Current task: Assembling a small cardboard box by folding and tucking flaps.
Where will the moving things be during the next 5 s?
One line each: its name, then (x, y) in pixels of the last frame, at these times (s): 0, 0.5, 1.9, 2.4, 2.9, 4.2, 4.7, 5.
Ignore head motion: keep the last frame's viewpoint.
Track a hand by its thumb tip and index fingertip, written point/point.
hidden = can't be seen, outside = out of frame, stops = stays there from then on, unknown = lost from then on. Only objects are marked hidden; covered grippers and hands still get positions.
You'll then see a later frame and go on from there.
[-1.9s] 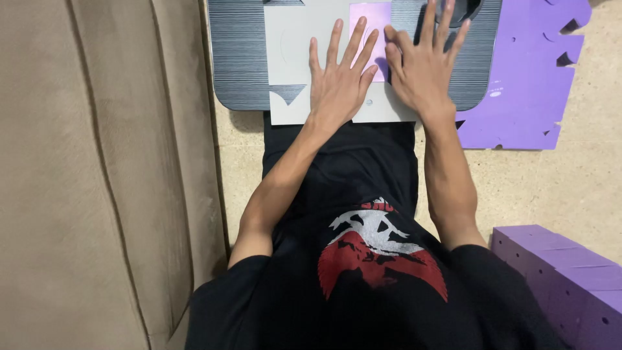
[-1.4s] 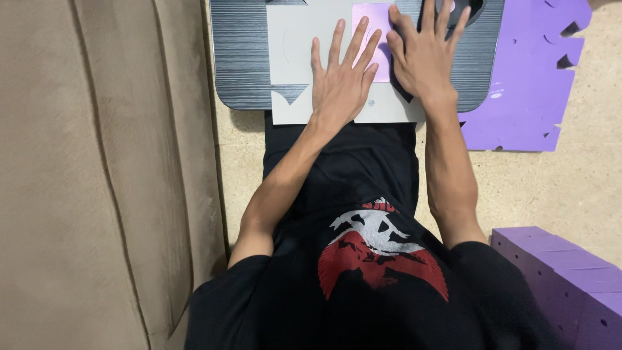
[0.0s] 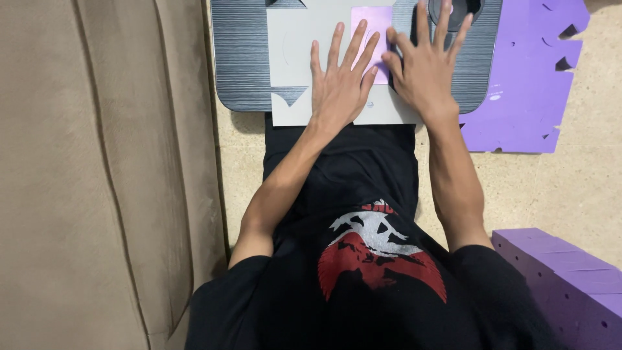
left hand: (377, 67)/(377, 32) (375, 69)/(375, 32) (346, 57)/(346, 29) (362, 70)/(366, 52) (321, 84)/(281, 51) (351, 104)/(341, 73) (307, 76)/(266, 36) (319, 79)/(273, 26)
right hand: (381, 47)/(392, 37) (373, 112)/(384, 91) (338, 91)/(345, 49) (347, 79)/(362, 38) (343, 81)/(357, 39) (348, 81)/(337, 50) (358, 86)/(338, 53) (357, 86)/(338, 53)

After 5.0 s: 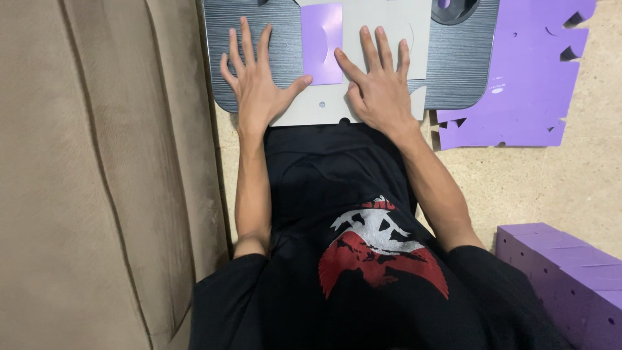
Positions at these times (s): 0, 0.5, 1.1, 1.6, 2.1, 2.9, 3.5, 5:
left hand: (316, 77)/(268, 24) (318, 77)/(264, 24) (317, 64)/(292, 18) (310, 40)/(302, 4) (313, 54)/(309, 23) (326, 110)/(309, 78) (316, 78)/(311, 56) (319, 52)/(313, 14)
right hand: (355, 82)/(335, 49) (354, 83)/(334, 50) (337, 85)/(334, 51) stops

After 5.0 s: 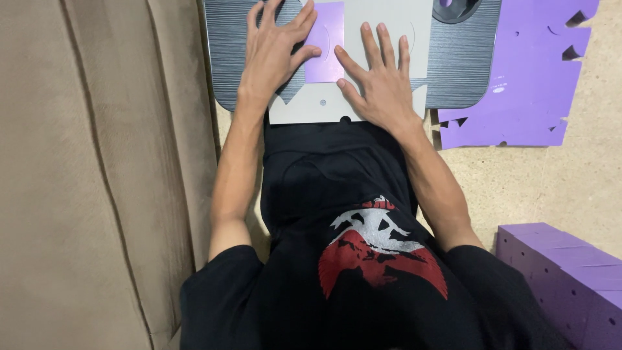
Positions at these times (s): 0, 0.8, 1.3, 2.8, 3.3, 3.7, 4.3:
left hand: (319, 50)/(314, 11) (319, 51)/(316, 12) (320, 54)/(315, 14) (324, 90)/(316, 11) (317, 54)/(319, 13) (324, 78)/(318, 13) (326, 85)/(318, 12)

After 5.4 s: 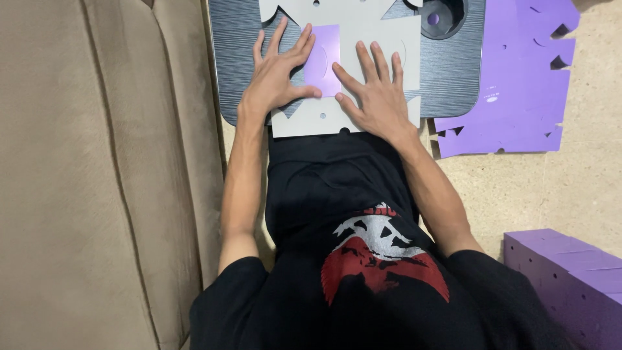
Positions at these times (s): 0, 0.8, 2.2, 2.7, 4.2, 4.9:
purple and grey cardboard box blank: (341, 53) (341, 52) (341, 51) (341, 50) (342, 44) (344, 37)
left hand: (325, 97)/(315, 34) (320, 73)/(316, 34) (315, 52)/(310, 37) (318, 74)/(310, 31) (327, 107)/(318, 32) (326, 94)/(292, 34)
right hand: (337, 96)/(333, 64) (337, 95)/(333, 63) (338, 95)/(333, 63) (338, 95)/(333, 63) (339, 97)/(333, 66) (334, 94)/(348, 45)

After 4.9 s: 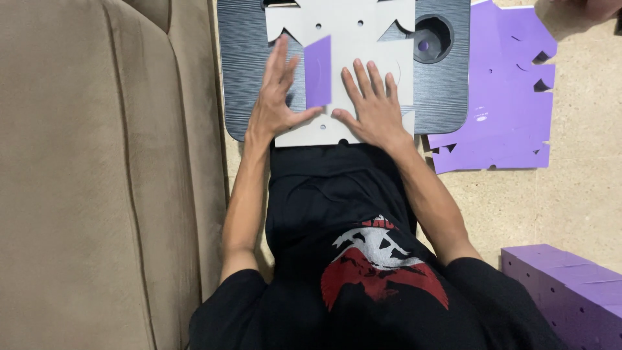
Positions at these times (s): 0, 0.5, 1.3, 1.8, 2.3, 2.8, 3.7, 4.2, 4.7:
left hand: (324, 111)/(294, 57) (310, 107)/(320, 93) (320, 120)/(322, 91) (334, 113)/(338, 74) (330, 103)/(339, 77) (334, 116)/(340, 77) (332, 121)/(339, 85) (333, 119)/(340, 85) (331, 120)/(337, 90)
right hand: (332, 111)/(345, 68) (340, 100)/(346, 68) (365, 128)/(363, 121) (356, 127)/(350, 66) (336, 107)/(361, 88) (319, 117)/(347, 68) (364, 115)/(394, 71) (341, 117)/(380, 53) (334, 119)/(362, 65)

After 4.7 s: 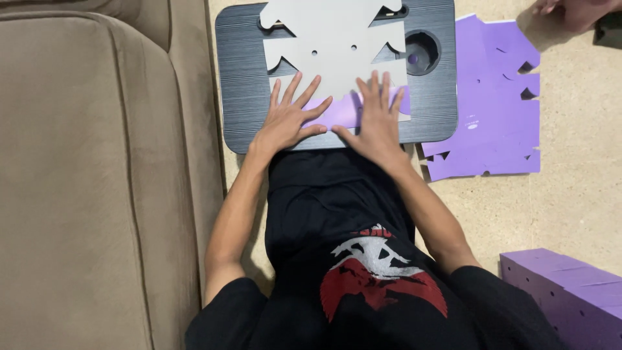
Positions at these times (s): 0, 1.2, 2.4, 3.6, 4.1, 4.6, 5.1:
left hand: (328, 131)/(333, 103) (322, 128)/(332, 99) (337, 121)/(314, 111) (326, 160)/(316, 106) (318, 154)/(318, 107) stops
right hand: (330, 130)/(356, 79) (330, 130)/(345, 85) (356, 125)/(372, 88) (344, 113)/(368, 95) (308, 129)/(333, 71) (327, 127)/(365, 67) (361, 117)/(400, 70)

